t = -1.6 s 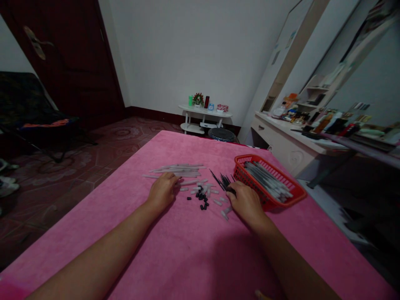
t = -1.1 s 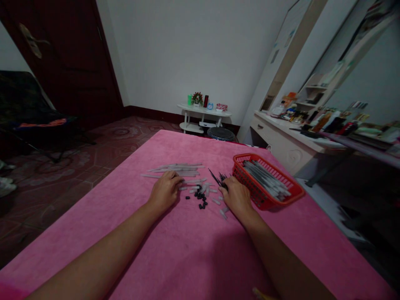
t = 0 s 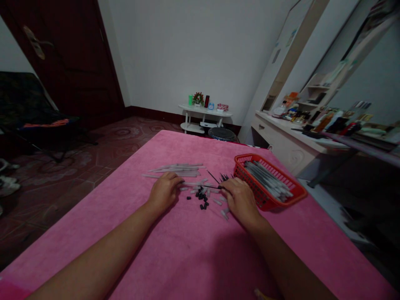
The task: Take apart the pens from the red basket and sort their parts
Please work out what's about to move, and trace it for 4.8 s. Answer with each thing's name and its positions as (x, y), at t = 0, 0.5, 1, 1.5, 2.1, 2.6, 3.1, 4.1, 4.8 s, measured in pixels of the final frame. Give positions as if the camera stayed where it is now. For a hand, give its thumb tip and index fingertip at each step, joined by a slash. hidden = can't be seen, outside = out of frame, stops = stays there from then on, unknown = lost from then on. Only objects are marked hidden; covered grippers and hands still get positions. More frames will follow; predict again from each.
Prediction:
translucent grey pen barrel: (183, 184) (183, 180) (171, 169) (175, 171) (179, 179) (188, 185) (190, 187) (195, 190) (197, 190)
black ink refill: (212, 187) (200, 178) hidden hidden hidden hidden hidden hidden hidden
left hand: (180, 185)/(185, 184) (180, 183)/(185, 182) (171, 174)/(175, 170) (175, 176)/(179, 172) (180, 181)/(184, 179) (187, 187)/(191, 187) (189, 188)/(192, 189) (192, 193)/(194, 191) (194, 193)/(196, 192)
right hand: (224, 190)/(219, 189) (222, 184)/(221, 177) (211, 198)/(206, 194) (193, 199)/(184, 194) (219, 181)/(218, 183) (213, 188)/(211, 185) (214, 189)/(209, 187) (216, 190)/(212, 186) (216, 189)/(214, 191)

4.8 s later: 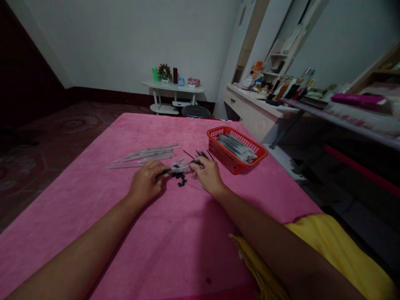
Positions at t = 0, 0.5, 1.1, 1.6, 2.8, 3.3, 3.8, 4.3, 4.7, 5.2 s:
translucent grey pen barrel: (172, 170) (172, 171) (170, 171) (170, 171) (162, 169) (157, 165) (157, 165) (158, 166) (160, 167) (160, 168)
translucent pen cap: hidden hidden hidden hidden hidden (196, 177) (186, 172) (184, 172) stops
left hand: (169, 174)/(171, 172) (169, 173)/(172, 172) (168, 173)/(171, 172) (168, 174)/(170, 173) (165, 171)/(166, 169) (159, 164)/(158, 165) (162, 166)/(163, 167) (162, 165)/(162, 168) (166, 167)/(165, 169) (166, 171)/(163, 171)
right hand: (191, 164)/(190, 167) (190, 164)/(191, 174) (190, 166)/(190, 171) (188, 168)/(189, 169) (191, 164)/(195, 172) (197, 177)/(196, 174) (187, 174)/(184, 170) (186, 174)/(183, 170) (185, 173)/(182, 172) (185, 177)/(182, 176)

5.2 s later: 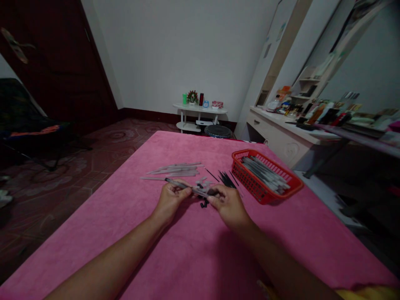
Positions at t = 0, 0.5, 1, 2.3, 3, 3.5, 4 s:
translucent grey pen barrel: (187, 187) (192, 184) (272, 173) hidden hidden hidden hidden
translucent grey pen barrel: hidden hidden hidden (180, 191) (182, 184) (183, 185) (192, 189)
black ink refill: hidden hidden hidden (228, 188) (213, 189) (211, 188) (203, 191)
left hand: (193, 191)/(190, 190) (193, 186)/(192, 187) (164, 181)/(170, 176) (178, 194)/(183, 189) (182, 184)/(187, 183) (182, 186)/(188, 186) (191, 192)/(197, 190)
right hand: (209, 199)/(206, 197) (214, 190)/(213, 193) (286, 168)/(289, 170) (233, 192)/(235, 191) (222, 191)/(216, 190) (223, 190)/(217, 189) (214, 191)/(212, 186)

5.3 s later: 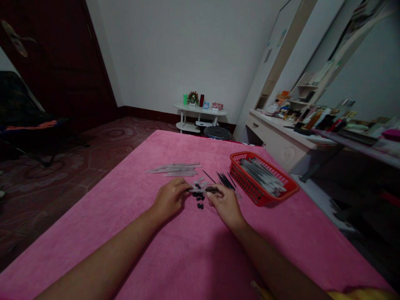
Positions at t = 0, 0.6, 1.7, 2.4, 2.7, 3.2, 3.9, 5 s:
translucent grey pen barrel: (190, 190) (192, 193) (194, 194) (193, 194) (193, 193) (187, 185) (179, 179) (185, 183)
translucent pen cap: hidden hidden hidden hidden hidden hidden (220, 197) (210, 191)
left hand: (189, 191)/(194, 190) (192, 195)/(198, 193) (192, 196)/(200, 193) (192, 197)/(199, 194) (191, 197)/(199, 195) (185, 186)/(188, 184) (179, 176)/(173, 175) (184, 179)/(178, 180)
right hand: (207, 194)/(205, 190) (206, 197)/(203, 193) (206, 195)/(206, 199) (206, 195)/(205, 198) (205, 197)/(205, 198) (211, 190)/(210, 196) (220, 196)/(219, 194) (211, 192)/(207, 184)

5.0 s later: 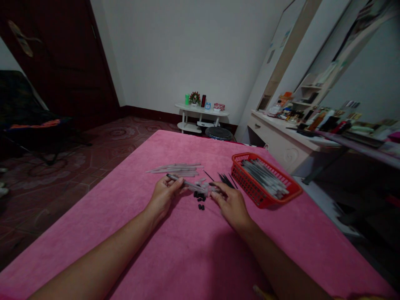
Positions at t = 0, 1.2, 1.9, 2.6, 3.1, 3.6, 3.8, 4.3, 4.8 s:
translucent grey pen barrel: (187, 183) (188, 184) (192, 189) (192, 193) (222, 168) (272, 176) (272, 177) hidden hidden
left hand: (185, 179)/(180, 180) (185, 179)/(180, 180) (189, 187)/(184, 187) (191, 192)/(186, 191) (183, 179)/(182, 173) (170, 178)/(172, 172) (170, 179)/(173, 176) (178, 183)/(183, 181) (181, 184)/(185, 183)
right hand: (213, 193)/(209, 185) (210, 190)/(214, 189) (211, 193)/(215, 194) (211, 196)/(213, 200) (242, 172)/(243, 173) (284, 173)/(289, 176) (284, 171)/(287, 174) (227, 191)/(227, 191) (225, 192)/(223, 193)

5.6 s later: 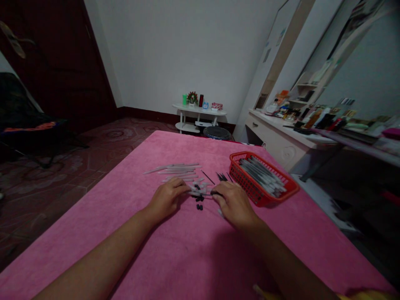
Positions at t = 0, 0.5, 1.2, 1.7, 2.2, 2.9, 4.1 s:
translucent grey pen barrel: (189, 191) (168, 176) (183, 185) (189, 190) (191, 192) stops
black ink refill: (206, 194) (181, 169) hidden hidden hidden hidden hidden
small black pen end plug: (201, 208) (201, 208) (203, 200) (206, 192) stops
left hand: (187, 194)/(193, 192) (172, 177)/(176, 172) (184, 187)/(188, 185) (189, 192)/(193, 189) (188, 195)/(195, 192) (190, 197)/(197, 195) (189, 196)/(196, 195)
right hand: (215, 195)/(210, 195) (208, 196)/(207, 193) (206, 204)/(203, 201) (208, 196)/(205, 191) (208, 197)/(204, 193) (208, 197)/(206, 199) (205, 196)/(207, 201)

